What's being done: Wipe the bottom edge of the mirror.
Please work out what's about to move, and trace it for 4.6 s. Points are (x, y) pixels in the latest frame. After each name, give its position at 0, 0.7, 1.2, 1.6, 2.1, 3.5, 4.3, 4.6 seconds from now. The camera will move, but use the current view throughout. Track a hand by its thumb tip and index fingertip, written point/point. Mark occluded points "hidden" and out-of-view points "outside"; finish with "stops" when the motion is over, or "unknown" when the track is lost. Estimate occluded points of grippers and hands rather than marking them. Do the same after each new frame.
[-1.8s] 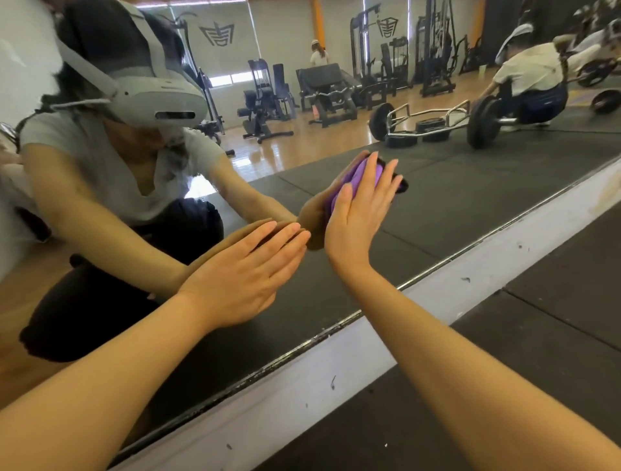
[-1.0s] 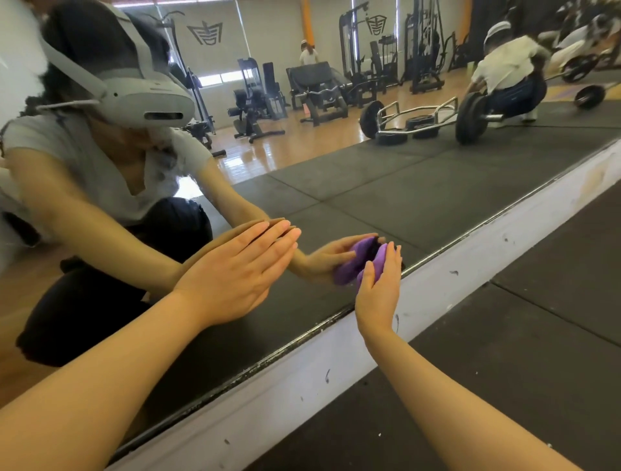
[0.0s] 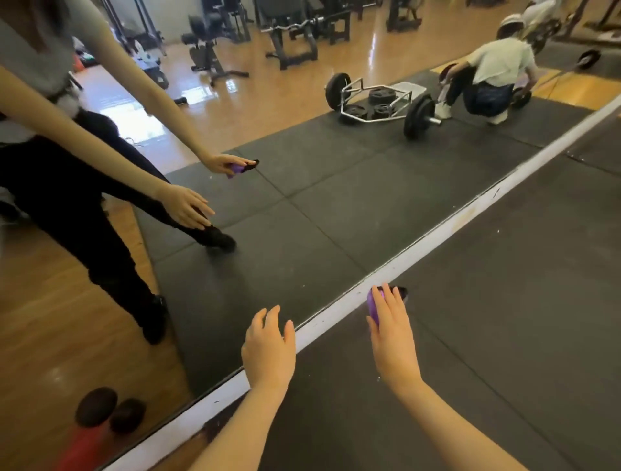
purple cloth with black trim: (384, 302) (415, 254) (353, 258) (337, 271) (327, 276) (331, 284) (334, 289) (342, 269)
left hand: (287, 318)/(275, 302) (326, 322)/(303, 314) (298, 303)/(277, 301) (306, 308)/(291, 298) (304, 302)/(291, 296) stops
right hand: (370, 313)/(376, 282) (417, 279)/(402, 246) (379, 276)/(344, 257) (347, 285)/(324, 278) (323, 284)/(317, 282) (327, 290)/(326, 286) (335, 293)/(329, 290) (335, 276)/(337, 267)

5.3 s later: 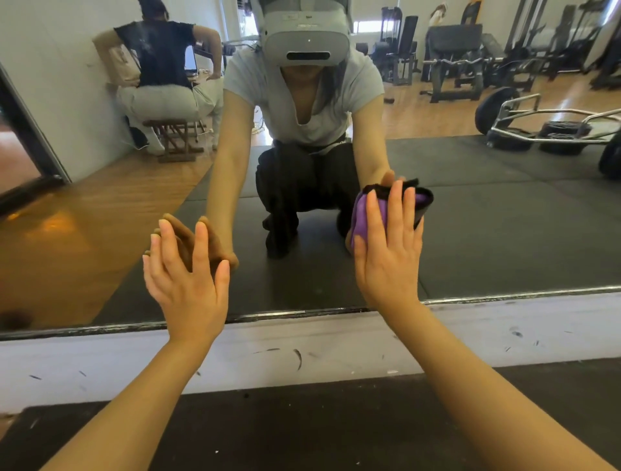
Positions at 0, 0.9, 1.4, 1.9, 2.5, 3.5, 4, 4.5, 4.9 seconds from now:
purple cloth with black trim: (388, 214) (399, 246) (411, 184) (401, 268) (438, 274) (504, 212) (505, 243) (541, 172) (503, 276)
left hand: (222, 256)/(193, 222) (224, 256)/(194, 222) (223, 257)/(194, 222) (223, 257)/(193, 221) (223, 259)/(193, 221) (367, 282)/(391, 246) (421, 227)/(447, 183) stops
right hand: (360, 228)/(375, 190) (370, 258)/(387, 223) (379, 198)/(394, 157) (382, 284)/(376, 252) (410, 284)/(420, 252) (471, 228)/(485, 186) (476, 252)/(487, 220) (504, 186)/(527, 144) (477, 282)/(496, 253)

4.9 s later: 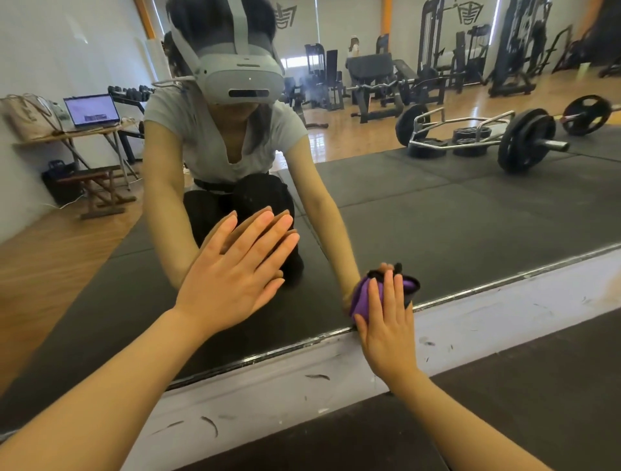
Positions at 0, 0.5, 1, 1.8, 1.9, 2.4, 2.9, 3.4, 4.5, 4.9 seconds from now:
purple cloth with black trim: (382, 296) (405, 215) (404, 290) (495, 215) (486, 206) (499, 177) (496, 189) (429, 209) (459, 256) (483, 203)
left hand: (281, 267)/(291, 223) (281, 266)/(291, 220) (287, 287)/(304, 242) (350, 297)/(360, 243) (360, 288)/(364, 232) (368, 298)/(367, 227) (367, 290)/(362, 227) (387, 266)/(362, 223) (384, 259)/(363, 221) (388, 257)/(367, 219)
right hand: (360, 307)/(374, 274) (373, 227)/(396, 189) (382, 315)/(395, 272) (476, 254)/(477, 199) (476, 243)/(473, 192) (494, 205)/(497, 164) (483, 221)/(496, 171) (420, 230)/(417, 197) (463, 274)/(448, 251) (459, 224)/(471, 184)

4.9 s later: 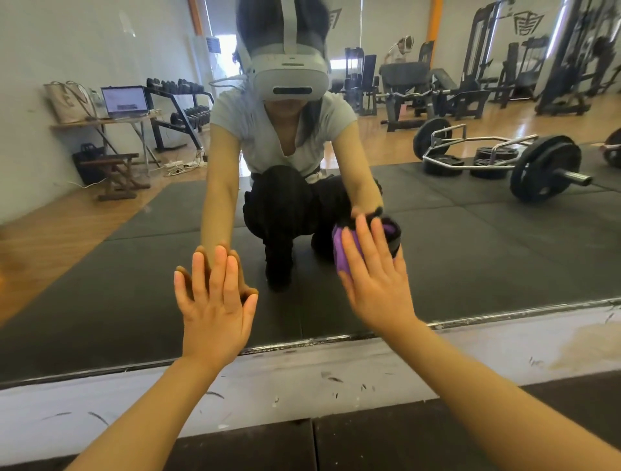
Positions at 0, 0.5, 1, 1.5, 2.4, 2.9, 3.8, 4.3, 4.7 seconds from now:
purple cloth with black trim: (365, 245) (407, 231) (430, 307) (446, 240) (474, 259) (502, 248) (535, 236) (534, 277) (550, 193)
left hand: (257, 288)/(228, 247) (258, 288)/(227, 248) (257, 291)/(227, 248) (256, 292)/(226, 250) (401, 226)/(429, 184) (402, 227)/(430, 185) (402, 225)/(428, 185) (403, 225)/(429, 184) (450, 209)/(471, 171)
right hand: (343, 263)/(348, 224) (376, 246)/(401, 205) (404, 305)/(446, 287) (418, 240)/(459, 216) (442, 264)/(484, 238) (476, 248)/(520, 228) (512, 228)/(556, 217) (529, 264)/(571, 257) (529, 194)/(567, 165)

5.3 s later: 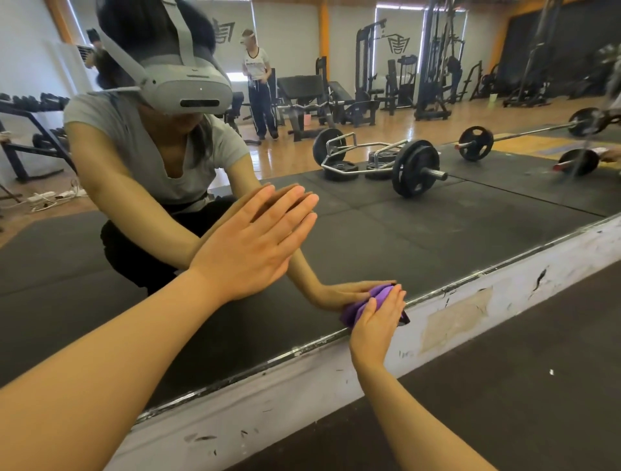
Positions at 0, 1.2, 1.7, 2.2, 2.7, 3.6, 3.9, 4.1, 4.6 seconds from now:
purple cloth with black trim: (379, 306) (446, 218) (432, 206) (430, 193) (388, 256) (392, 268) (413, 200) (413, 236) (434, 211)
left hand: (287, 239)/(308, 199) (351, 248)/(341, 197) (348, 245)/(335, 200) (345, 253)/(338, 204) stops
right hand: (375, 297)/(398, 286) (425, 229)/(438, 196) (413, 224)/(423, 189) (420, 226)/(425, 180) (393, 279)/(368, 253) (395, 285)/(371, 271) (407, 214)/(404, 180) (402, 254)/(400, 223) (420, 231)/(422, 194)

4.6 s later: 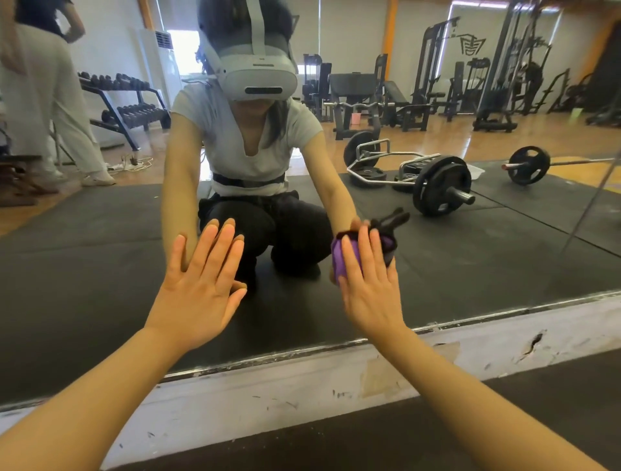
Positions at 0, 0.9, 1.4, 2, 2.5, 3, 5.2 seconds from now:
purple cloth with black trim: (362, 253) (387, 267) (394, 232) (430, 253) (441, 282) (467, 273) (476, 280)
left hand: (244, 281)/(237, 229) (246, 283)/(234, 233) (247, 284)/(230, 237) (253, 287)/(237, 234) (261, 289)/(241, 230) (347, 244)/(369, 205) (348, 257)/(365, 223)
right hand: (344, 272)/(350, 233) (356, 273)/(381, 243) (378, 232)/(414, 206) (432, 241)/(460, 235) (450, 270)/(474, 267) (468, 263)/(493, 252) (497, 253)/(479, 264)

